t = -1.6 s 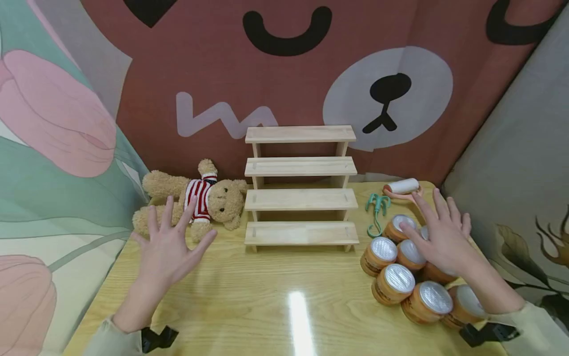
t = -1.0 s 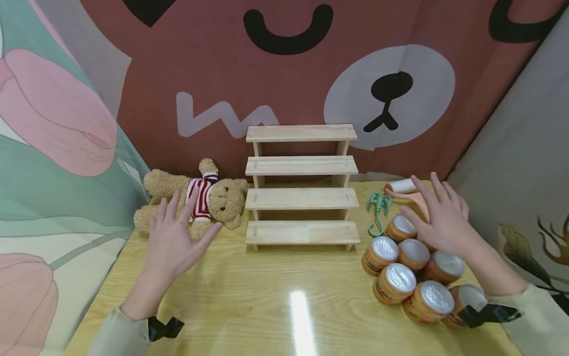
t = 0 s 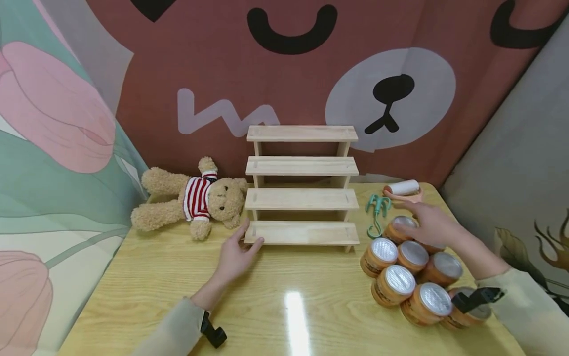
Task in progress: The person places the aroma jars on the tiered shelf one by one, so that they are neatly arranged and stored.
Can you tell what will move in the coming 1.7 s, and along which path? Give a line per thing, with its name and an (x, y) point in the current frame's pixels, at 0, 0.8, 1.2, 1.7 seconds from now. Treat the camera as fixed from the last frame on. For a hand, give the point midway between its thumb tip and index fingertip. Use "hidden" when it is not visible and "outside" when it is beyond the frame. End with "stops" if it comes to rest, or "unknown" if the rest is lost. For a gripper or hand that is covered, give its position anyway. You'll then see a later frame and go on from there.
orange aroma jar with silver lid: (399, 229) (399, 224) (401, 208) (393, 165)
right hand: (395, 215) (397, 216) (400, 199) (395, 157)

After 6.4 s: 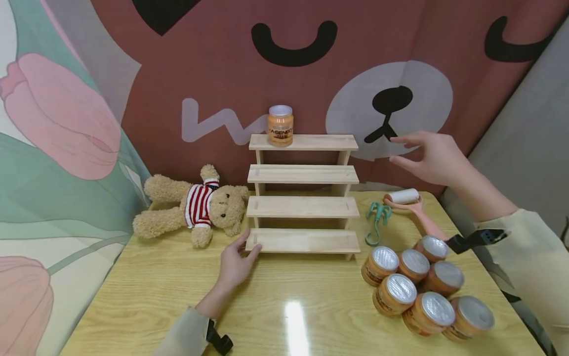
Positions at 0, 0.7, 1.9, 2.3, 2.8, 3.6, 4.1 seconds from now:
orange aroma jar with silver lid: (430, 250) (430, 250) (430, 250) (430, 249) (428, 228) (397, 187) (378, 149)

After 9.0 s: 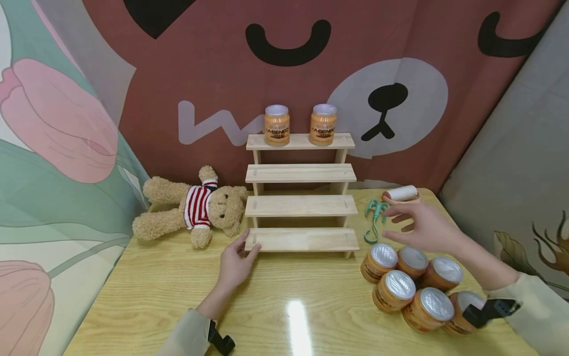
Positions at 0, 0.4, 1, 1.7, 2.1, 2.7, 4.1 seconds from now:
orange aroma jar with silver lid: (379, 263) (379, 263) (379, 262) (376, 255) (375, 236) (357, 203) (290, 158)
right hand: (385, 226) (379, 246) (375, 258) (376, 247) (375, 229) (359, 194) (290, 149)

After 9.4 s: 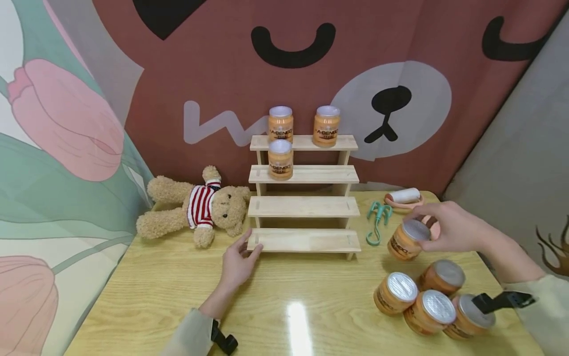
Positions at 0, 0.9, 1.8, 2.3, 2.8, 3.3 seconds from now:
orange aroma jar with silver lid: (409, 239) (377, 185) (342, 161) (331, 159) stops
right hand: (413, 235) (381, 177) (345, 153) (333, 151) (330, 150) (332, 146)

